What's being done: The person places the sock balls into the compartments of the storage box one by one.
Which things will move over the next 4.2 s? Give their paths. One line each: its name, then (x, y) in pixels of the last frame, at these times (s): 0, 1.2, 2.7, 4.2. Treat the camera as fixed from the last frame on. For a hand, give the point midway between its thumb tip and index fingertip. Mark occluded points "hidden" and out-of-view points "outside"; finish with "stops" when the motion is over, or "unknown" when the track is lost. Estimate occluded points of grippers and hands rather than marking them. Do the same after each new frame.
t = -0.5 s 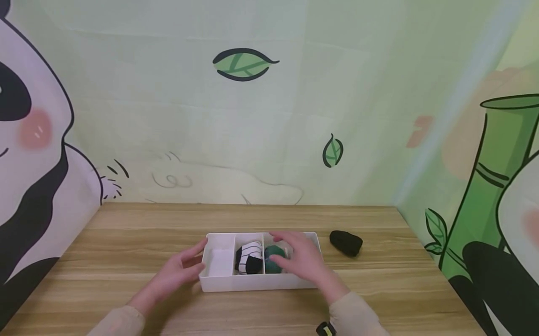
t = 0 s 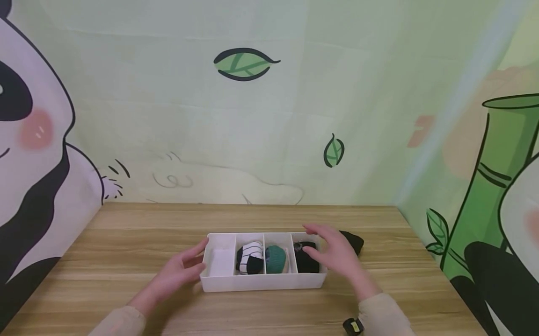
right hand: (298, 232) (333, 228) (331, 238) (325, 239)

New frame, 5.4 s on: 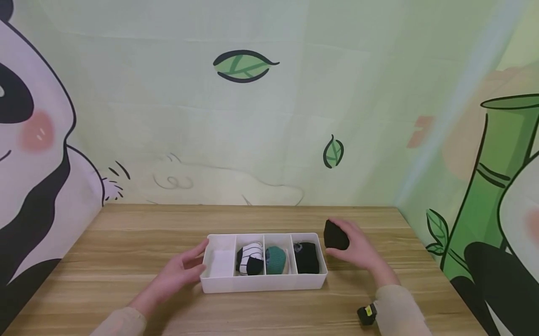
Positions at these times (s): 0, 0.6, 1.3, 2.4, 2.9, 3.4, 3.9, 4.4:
plain black sock ball: (336, 236) (314, 239) (287, 245) (250, 252) (236, 253) (224, 252) (218, 254) (217, 261)
right hand: (320, 229) (300, 232) (273, 238) (242, 244) (228, 245) (218, 243) (215, 243) (220, 244)

